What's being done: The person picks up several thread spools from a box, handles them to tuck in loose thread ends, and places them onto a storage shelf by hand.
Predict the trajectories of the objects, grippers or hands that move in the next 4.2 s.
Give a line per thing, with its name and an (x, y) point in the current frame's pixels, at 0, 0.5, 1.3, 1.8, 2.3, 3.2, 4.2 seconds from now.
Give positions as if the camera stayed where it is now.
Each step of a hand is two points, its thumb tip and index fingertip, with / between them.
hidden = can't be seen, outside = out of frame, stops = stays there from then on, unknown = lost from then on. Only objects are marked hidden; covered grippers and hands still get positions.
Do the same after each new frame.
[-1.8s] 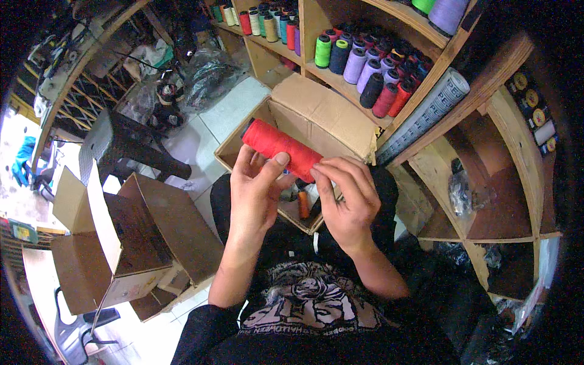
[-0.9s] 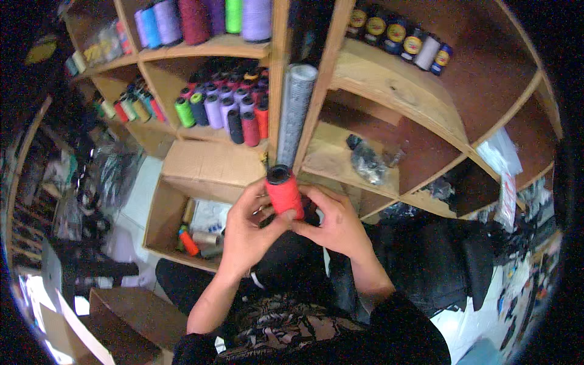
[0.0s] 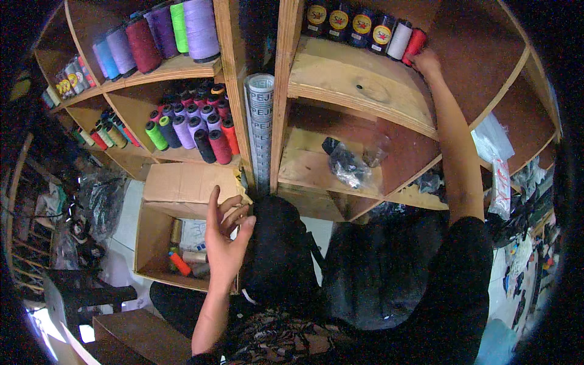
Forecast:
black thread spool: hidden (219, 241) (220, 230) (181, 245) (169, 245) (192, 248) (189, 256)
left hand: (251, 221)/(217, 188) (196, 229)/(190, 224) (221, 237)/(214, 236) (168, 251)/(180, 240) (167, 258)/(165, 237) (200, 256)/(172, 241) (160, 261)/(188, 249)
right hand: (408, 56)/(420, 56) (436, 109)/(434, 84) (297, 252)/(293, 238) (202, 266)/(194, 226) (212, 256)/(211, 259) (182, 231)/(185, 226) (196, 257)/(186, 245)

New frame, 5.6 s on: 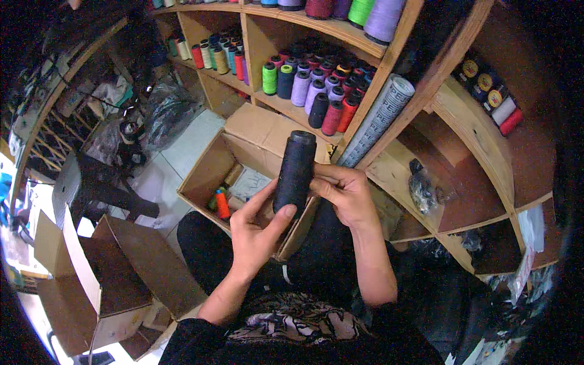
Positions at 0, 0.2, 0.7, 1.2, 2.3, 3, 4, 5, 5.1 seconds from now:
black thread spool: (295, 174) (313, 171) (350, 178) (431, 182) (518, 129) hidden (515, 132) stops
light blue thread spool: hidden hidden (243, 222) (243, 222) (243, 222) (243, 222) (237, 191) (270, 158) (273, 166)
white thread spool: (239, 207) (239, 207) (239, 207) (239, 207) (239, 207) (239, 207) (234, 180) (223, 177) (231, 191)
left hand: (293, 208)/(278, 182) (308, 202)/(300, 179) (334, 199)/(355, 193) (396, 186)/(403, 184) (239, 192)/(237, 184) (206, 212)/(201, 203) (220, 161)/(218, 160) (195, 159)/(200, 152) (205, 159)/(216, 153)
right hand: (310, 186)/(306, 169) (345, 184)/(335, 163) (369, 194)/(366, 167) (472, 179)/(476, 156) (526, 113)/(533, 104) (248, 222)/(248, 202) (251, 186)/(232, 153) (261, 155)/(265, 138) (269, 154)/(266, 154)

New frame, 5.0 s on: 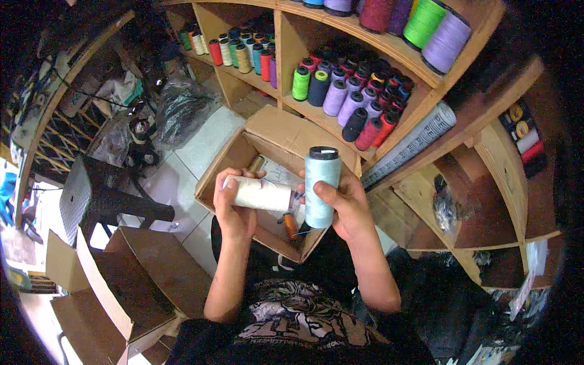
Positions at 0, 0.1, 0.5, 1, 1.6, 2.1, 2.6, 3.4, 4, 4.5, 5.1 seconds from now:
light blue thread spool: (321, 187) (325, 197) (317, 225) (274, 208) (276, 212) (279, 213) (287, 211) (358, 180) (350, 178) (490, 178) (491, 92)
white thread spool: (259, 194) (269, 211) (261, 226) (242, 237) (242, 240) (244, 239) (249, 237) (322, 239) (321, 236) (342, 240) (319, 208)
left hand: (234, 182)/(238, 171) (249, 185)/(259, 177) (288, 235)/(294, 194) (257, 230)/(246, 195) (256, 234)/(245, 198) (259, 236)/(251, 207) (267, 232)/(261, 203) (332, 197)/(332, 185) (326, 194)/(326, 185) (368, 200)/(367, 175) (318, 159)/(335, 163)
right hand: (316, 187)/(314, 162) (325, 188)/(316, 181) (314, 191)/(295, 218) (311, 225)/(307, 187) (354, 156)/(369, 139) (298, 225)/(297, 195) (306, 186)/(301, 192) (372, 201)/(397, 186) (399, 185)/(402, 177) (479, 189)/(492, 172) (487, 87)/(496, 91)

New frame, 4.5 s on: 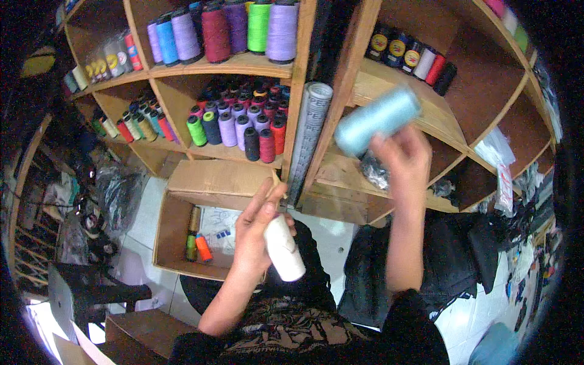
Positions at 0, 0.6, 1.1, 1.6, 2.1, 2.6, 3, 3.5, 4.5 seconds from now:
light blue thread spool: (378, 120) (368, 46) hidden hidden hidden hidden hidden hidden (374, 42)
white thread spool: (284, 247) (256, 229) (243, 213) (213, 235) (197, 245) (204, 254) (205, 245) (214, 202) (409, 72)
left hand: (269, 203)/(268, 183) (218, 190)/(237, 187) (215, 200)/(217, 190) (200, 240)/(196, 232) (171, 254)/(168, 245) (165, 256)/(166, 249) (168, 233)/(173, 222) (180, 211)/(192, 197) (305, 208)/(303, 195)
right hand: (369, 136)/(382, 113) (362, 44)/(374, 43) (383, 51)/(386, 46) (228, 243)/(228, 221) (324, 162)/(318, 168) (248, 229)/(232, 205) (233, 240)/(215, 228) (219, 219)/(225, 200) (408, 79)/(412, 72)

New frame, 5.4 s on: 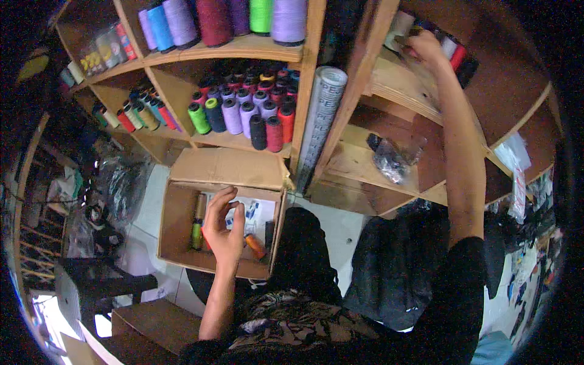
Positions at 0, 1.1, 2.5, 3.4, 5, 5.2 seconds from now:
white thread spool: (399, 31) hidden hidden (392, 44) stops
orange thread spool: (255, 245) (260, 251) (191, 232) (193, 233) (199, 222) (205, 221)
left hand: (237, 208)/(231, 195) (168, 259)/(167, 255) (220, 244)/(192, 237) (223, 239)/(196, 240) (224, 230)/(198, 232) (225, 230)/(199, 231)
right hand: (407, 39)/(411, 41) (248, 241)/(251, 235) (209, 226)/(209, 221) (207, 214)/(201, 202) (213, 218)/(213, 208) (237, 189)/(232, 191)

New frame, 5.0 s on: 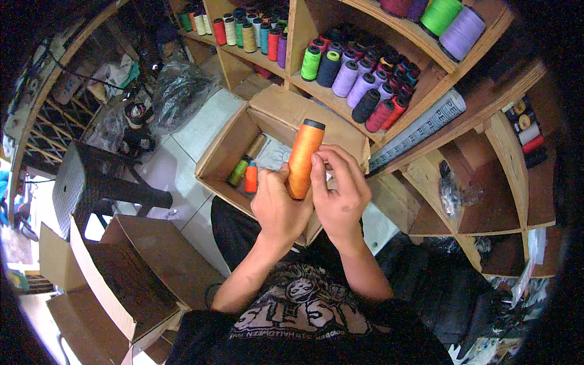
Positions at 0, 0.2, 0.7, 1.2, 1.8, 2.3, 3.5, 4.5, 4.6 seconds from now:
orange thread spool: (305, 160) (307, 161) (312, 154) (301, 154) (309, 145) (311, 152) (347, 226) (386, 192) (403, 195)
left hand: (310, 180)/(284, 170) (311, 180)/(287, 169) (317, 176)/(298, 166) (292, 168)/(303, 163) (290, 155)/(317, 154) (296, 160)/(317, 162) (332, 238)/(344, 210) (377, 192)/(385, 191) (386, 189)/(399, 198)
right hand: (316, 162)/(323, 152) (350, 145)/(340, 145) (347, 156)/(333, 143) (347, 160)/(346, 146) (328, 206)/(324, 189) (368, 194)/(361, 193) (348, 196)/(347, 191) (378, 207)/(385, 178) (396, 211)/(404, 181)

